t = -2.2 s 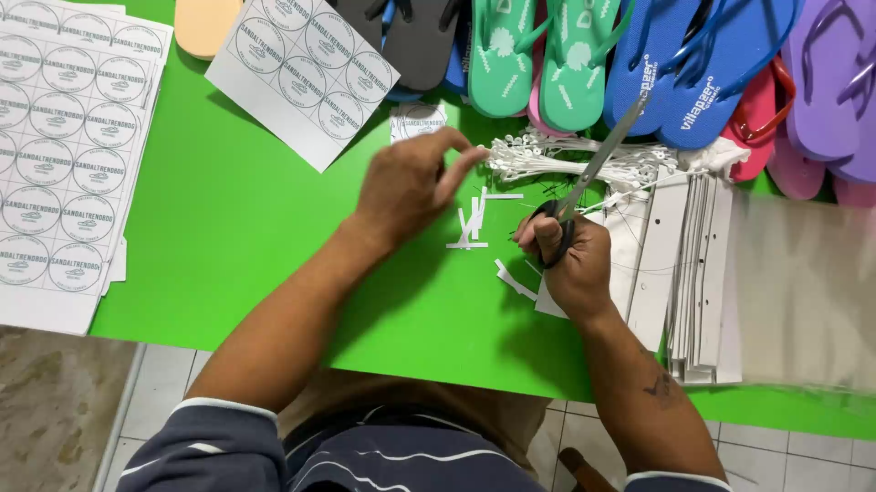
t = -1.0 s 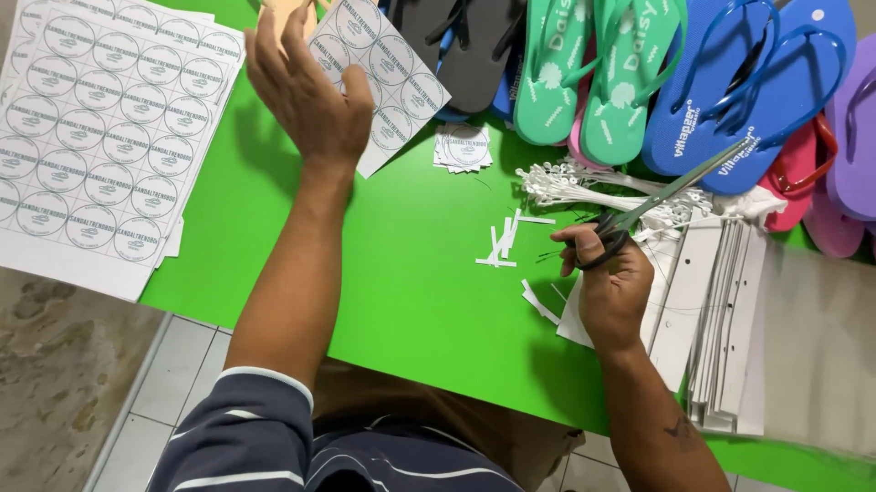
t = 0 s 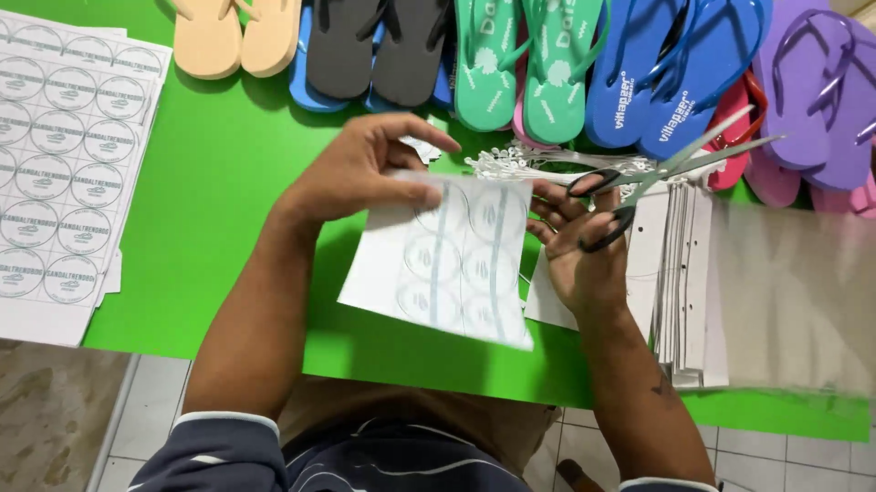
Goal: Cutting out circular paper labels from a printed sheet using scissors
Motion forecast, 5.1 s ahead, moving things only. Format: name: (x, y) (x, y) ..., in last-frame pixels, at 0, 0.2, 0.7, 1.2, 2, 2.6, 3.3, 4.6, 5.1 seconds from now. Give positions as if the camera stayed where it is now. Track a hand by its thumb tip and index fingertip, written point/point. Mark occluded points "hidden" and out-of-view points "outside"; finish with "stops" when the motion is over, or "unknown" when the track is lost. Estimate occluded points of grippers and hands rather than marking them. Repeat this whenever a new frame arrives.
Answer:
black-handled scissors: (649, 180) (560, 214) (656, 204) (651, 198) (536, 215) (494, 240) stops
printed sheet of circular labels: (441, 260) (449, 303) (526, 174) (515, 157) (407, 69) (443, 98) (457, 113) stops
left hand: (438, 202)/(455, 139) (466, 250)/(492, 187) (497, 184)/(492, 168) (502, 182)/(485, 169) (412, 89)/(388, 80) (447, 122)/(432, 110) (460, 135)/(446, 127) stops
right hand: (608, 216)/(580, 189) (500, 249)/(541, 207) (606, 188)/(639, 202) (586, 187)/(621, 196) (515, 235)/(494, 250) (474, 280)/(488, 298) (475, 274)/(485, 296) stops

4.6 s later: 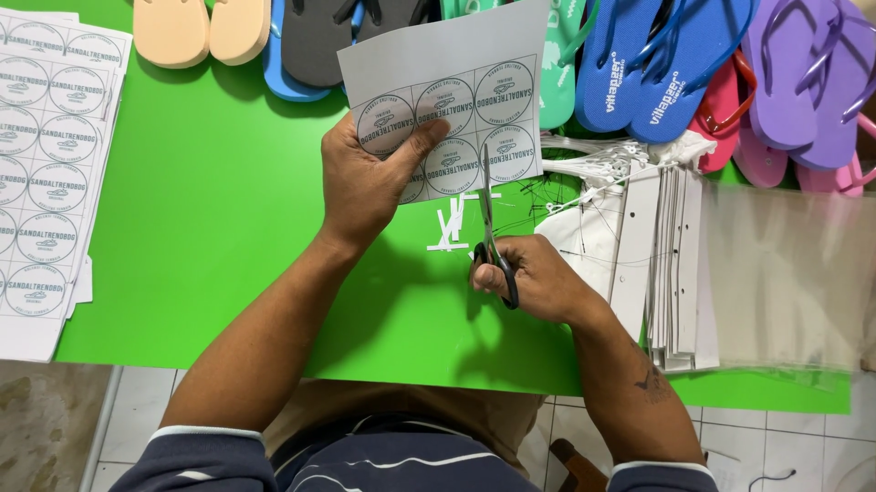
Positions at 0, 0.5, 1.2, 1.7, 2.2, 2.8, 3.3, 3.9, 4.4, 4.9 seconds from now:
black-handled scissors: (490, 232) (488, 232) (487, 228) (487, 226) (488, 224) (490, 223) (493, 220) (494, 219) stops
printed sheet of circular labels: (446, 100) (449, 101) (443, 101) (440, 100) (437, 98) (444, 107) (451, 116) (451, 114) (458, 121) (467, 129)
left hand: (448, 124)/(432, 114) (449, 126)/(437, 113) (445, 125)/(433, 112) (447, 122)/(432, 108) (456, 124)/(428, 117) (462, 130)/(429, 126) (471, 136)/(439, 130) (467, 137)/(437, 129) (477, 144)/(445, 136) (482, 150)/(452, 144)

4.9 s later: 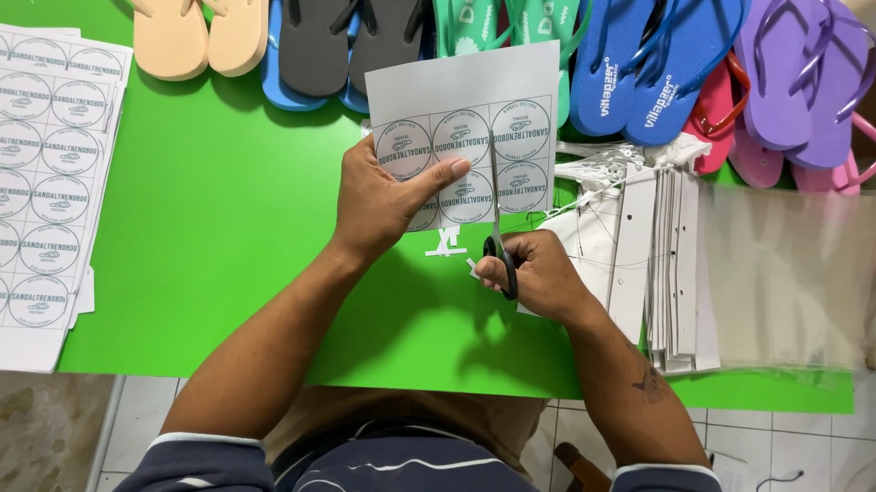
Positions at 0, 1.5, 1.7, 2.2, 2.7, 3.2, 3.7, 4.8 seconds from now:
black-handled scissors: (497, 221) (505, 215) (505, 215) (508, 212) (511, 208) (514, 208) (518, 204) (555, 189)
printed sheet of circular labels: (463, 137) (472, 149) (472, 149) (480, 156) (484, 162) (488, 167) (463, 171) (341, 87)
narrow paper label strip: hidden hidden hidden hidden hidden hidden (541, 148) (506, 200)
left hand: (478, 157)/(448, 152) (484, 173)/(460, 159) (485, 171)/(458, 159) (486, 179)/(465, 167) (494, 188)/(472, 180) (498, 192)/(476, 186) (497, 195)/(477, 186) (365, 93)/(341, 82)
right hand: (469, 260)/(485, 284) (472, 255)/(486, 280) (472, 255)/(488, 280) (476, 253)/(490, 278) (479, 249)/(494, 276) (480, 248)/(495, 275) (482, 245)/(497, 273) (523, 210)/(515, 243)

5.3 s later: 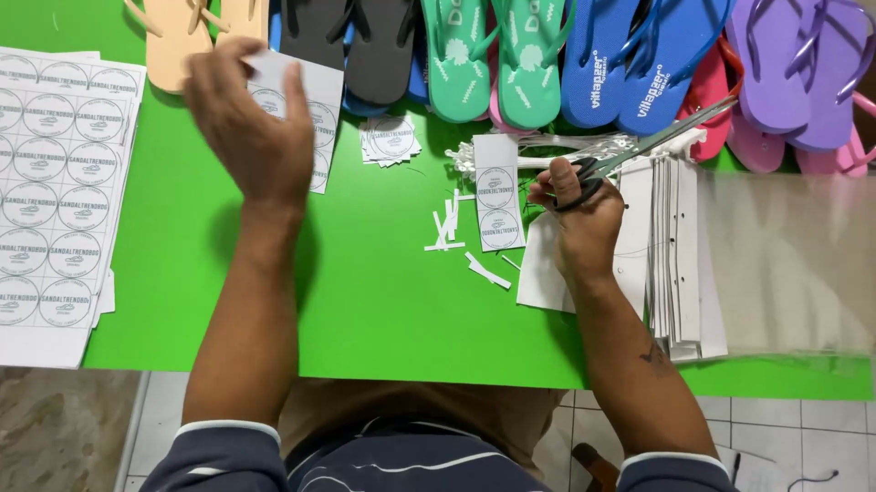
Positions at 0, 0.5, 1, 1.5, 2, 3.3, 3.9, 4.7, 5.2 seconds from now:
black-handled scissors: (624, 159) (621, 156) (635, 162) (618, 166) (652, 173) (623, 169) (491, 218) stops
narrow paper label strip: (498, 191) (498, 191) (514, 182) (508, 224) (501, 185) (473, 163) (430, 114) (458, 145) (459, 146)
left hand: (292, 64)/(259, 51) (473, 206)/(461, 204) (484, 203)/(478, 202) (494, 189)/(472, 161) (491, 190)/(483, 184) (463, 165)/(456, 166) (429, 128)/(423, 124) (455, 156)/(452, 148) (457, 158)/(453, 149)
right hand: (559, 162)/(549, 179) (557, 152)/(550, 173) (566, 159)/(554, 185) (533, 181)/(555, 188) (557, 173)/(579, 187) (545, 176)/(556, 169) (473, 252)/(476, 271) stops

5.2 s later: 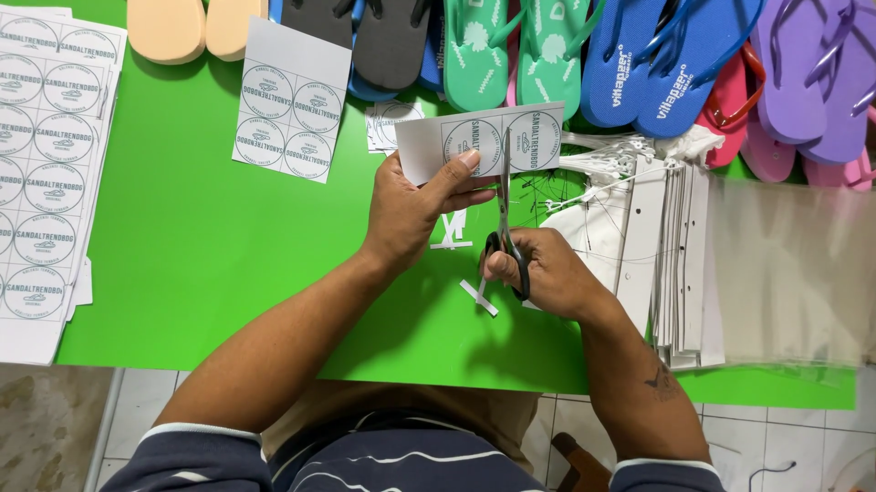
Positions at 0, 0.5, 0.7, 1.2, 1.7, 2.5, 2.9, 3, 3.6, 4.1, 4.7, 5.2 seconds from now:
narrow paper label strip: (479, 142) (479, 142) (480, 143) (480, 142) (477, 141) (475, 140) (471, 137) (472, 137) (460, 147) (458, 150) (461, 151) (457, 157)

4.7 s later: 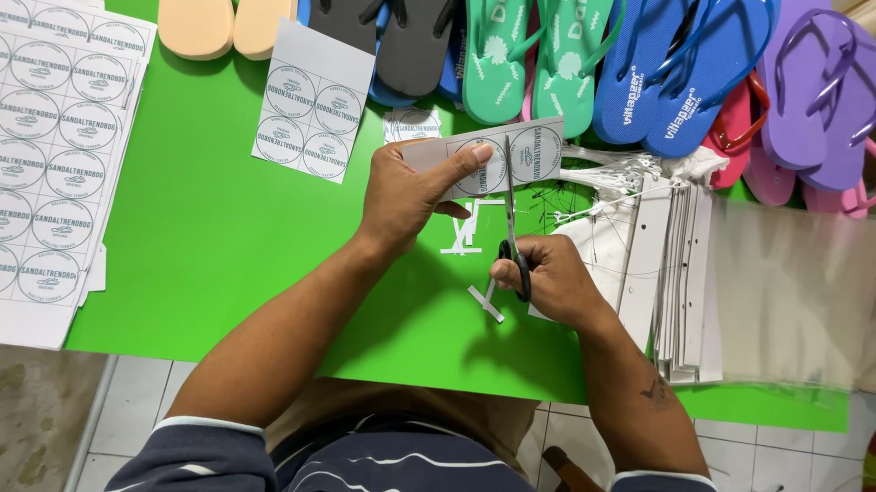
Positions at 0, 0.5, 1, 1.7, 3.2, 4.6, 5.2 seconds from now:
black-handled scissors: (511, 221) (511, 221) (512, 220) (568, 196) (677, 198) (645, 213) (628, 211)
narrow paper label strip: (482, 159) (477, 165) (469, 171) (373, 78) (334, 127) stops
small square paper label: hidden hidden (541, 162) (520, 193) (538, 166) (536, 206) (526, 196)
left hand: (490, 153)/(478, 159) (492, 157)/(481, 161) (496, 163)/(483, 166) (383, 82)/(361, 66) (513, 173)/(504, 177) (519, 200)/(510, 195) (533, 203)/(518, 202)
right hand: (485, 265)/(500, 288) (486, 263)/(499, 285) (485, 260)/(499, 285) (539, 216)/(527, 251) (609, 178)/(614, 185) (544, 202)/(590, 194) (540, 211)/(582, 200)

